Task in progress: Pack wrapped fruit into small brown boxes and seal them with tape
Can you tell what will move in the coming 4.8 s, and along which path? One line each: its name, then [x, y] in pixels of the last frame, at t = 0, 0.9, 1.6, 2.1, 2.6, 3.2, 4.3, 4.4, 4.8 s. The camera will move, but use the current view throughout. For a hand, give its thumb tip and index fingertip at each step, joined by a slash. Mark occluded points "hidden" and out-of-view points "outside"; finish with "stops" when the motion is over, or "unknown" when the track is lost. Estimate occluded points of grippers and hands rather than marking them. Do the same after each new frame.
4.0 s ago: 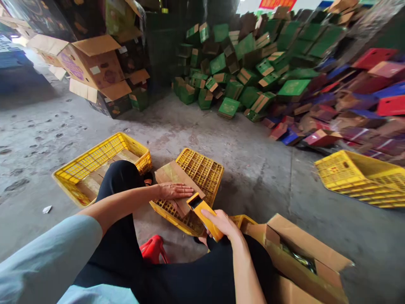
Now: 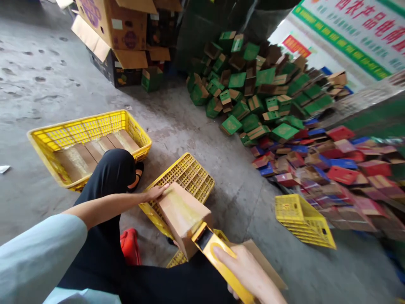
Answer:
small brown cardboard box: hidden [177, 204] [180, 202] [184, 198] [184, 196] [187, 193] [188, 199] [187, 198] [183, 197]
yellow tape dispenser: [220, 258] [200, 223] [203, 233] [204, 229] [210, 241] [208, 248] [200, 248] [202, 248] [204, 236]
right hand: [212, 245]/[221, 266] [199, 212]/[200, 227] [202, 220]/[201, 235] [205, 221]/[203, 235] [211, 228]/[208, 243] [212, 242]/[205, 253] [204, 239]/[198, 251] [202, 234]/[197, 247] [204, 225]/[202, 238]

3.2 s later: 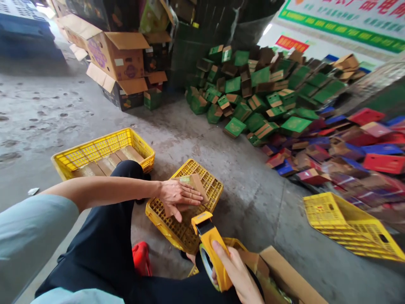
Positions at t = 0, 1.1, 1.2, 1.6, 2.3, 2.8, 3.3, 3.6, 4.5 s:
small brown cardboard box: [185, 193] [188, 200] [189, 200] [183, 199] [177, 208] stops
yellow tape dispenser: [212, 250] [205, 252] [207, 251] [207, 237] [182, 197] [183, 196] [187, 203] [186, 202] [186, 206]
left hand: [182, 225]/[203, 207] [200, 202]/[205, 184] [200, 183]/[197, 176] [183, 171]/[185, 185] [175, 174]/[179, 173] [174, 175]/[178, 174] [174, 191]/[180, 180] [174, 196]/[180, 182] [172, 208]/[181, 186]
right hand: [214, 241]/[211, 257] [207, 241]/[204, 257] [205, 236]/[202, 252] [205, 225]/[206, 240] [179, 184]/[178, 195] [179, 184]/[179, 195] [183, 191]/[183, 203] [184, 191]/[184, 204] [184, 195]/[184, 208]

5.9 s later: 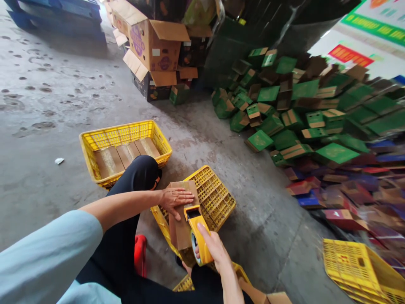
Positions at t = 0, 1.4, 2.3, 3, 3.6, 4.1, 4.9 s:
small brown cardboard box: [184, 214] [184, 213] [189, 208] [192, 201] [193, 205] [196, 199] [197, 201]
yellow tape dispenser: [199, 236] [199, 251] [200, 254] [203, 260] [201, 265] [197, 256] [197, 273]
left hand: [179, 218]/[193, 200] [179, 234]/[195, 220] [186, 227]/[199, 224] [186, 224]/[200, 214] [185, 239]/[202, 228] [183, 226]/[201, 221] [184, 234]/[200, 233]
right hand: [198, 219]/[195, 236] [199, 238]/[198, 255] [201, 239]/[195, 254] [206, 247]/[197, 262] [205, 253]/[195, 265] [202, 245]/[191, 255] [202, 262]/[189, 276]

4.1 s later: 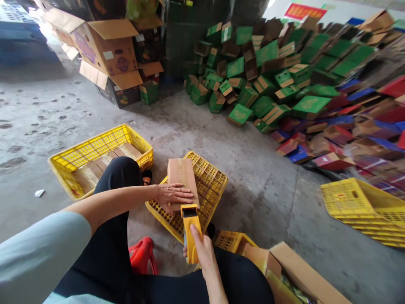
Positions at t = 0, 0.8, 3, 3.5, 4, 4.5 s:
small brown cardboard box: [182, 183] [183, 184] [169, 201] [174, 203] stops
yellow tape dispenser: [192, 234] [194, 249] hidden [195, 222] [198, 241] [197, 240]
left hand: [175, 212]/[192, 202] [177, 219]/[193, 213] [171, 202]/[188, 179] [168, 208]/[187, 187] [168, 210]/[184, 190] [167, 231]/[194, 200]
right hand: [192, 223]/[187, 236] [196, 238]/[189, 256] unknown

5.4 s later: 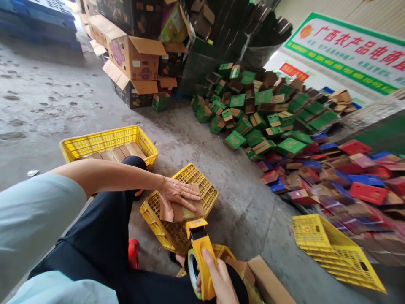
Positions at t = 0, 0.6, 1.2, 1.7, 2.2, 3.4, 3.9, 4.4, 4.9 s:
small brown cardboard box: [181, 203] [187, 195] [185, 198] hidden hidden [174, 209] [172, 210] [172, 206] [172, 203]
yellow tape dispenser: [201, 258] [200, 244] [194, 251] [195, 243] [190, 215] hidden [182, 215] [182, 217] [182, 223]
left hand: [174, 219]/[195, 211] [183, 223]/[202, 211] [188, 218]/[202, 203] unknown
right hand: [205, 245]/[200, 265] [206, 237]/[196, 253] [196, 237]/[189, 252] [198, 229]/[191, 242] [189, 205]/[187, 219] unknown

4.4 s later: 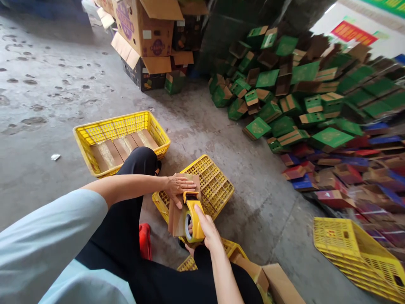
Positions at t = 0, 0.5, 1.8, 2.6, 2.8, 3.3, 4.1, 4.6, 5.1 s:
small brown cardboard box: [184, 205] [184, 202] [184, 201] [188, 200] [189, 200] [193, 190] stops
yellow tape dispenser: [194, 218] [194, 226] [193, 238] [192, 250] [192, 249] [194, 229] [193, 241] [192, 257] [193, 268]
left hand: [184, 207]/[195, 194] [183, 206]/[195, 191] [181, 224]/[195, 211] [179, 225]/[194, 218] [179, 226]/[194, 219] [183, 213]/[198, 205] [180, 223]/[197, 215] [179, 227]/[196, 217] [179, 233]/[196, 224]
right hand: [195, 203]/[190, 218] [196, 213]/[190, 231] [194, 224]/[188, 241] [194, 235]/[187, 250] [196, 235]/[187, 250] [196, 217]/[188, 227] [195, 230]/[187, 241] [196, 244]/[186, 256] [196, 253]/[186, 267]

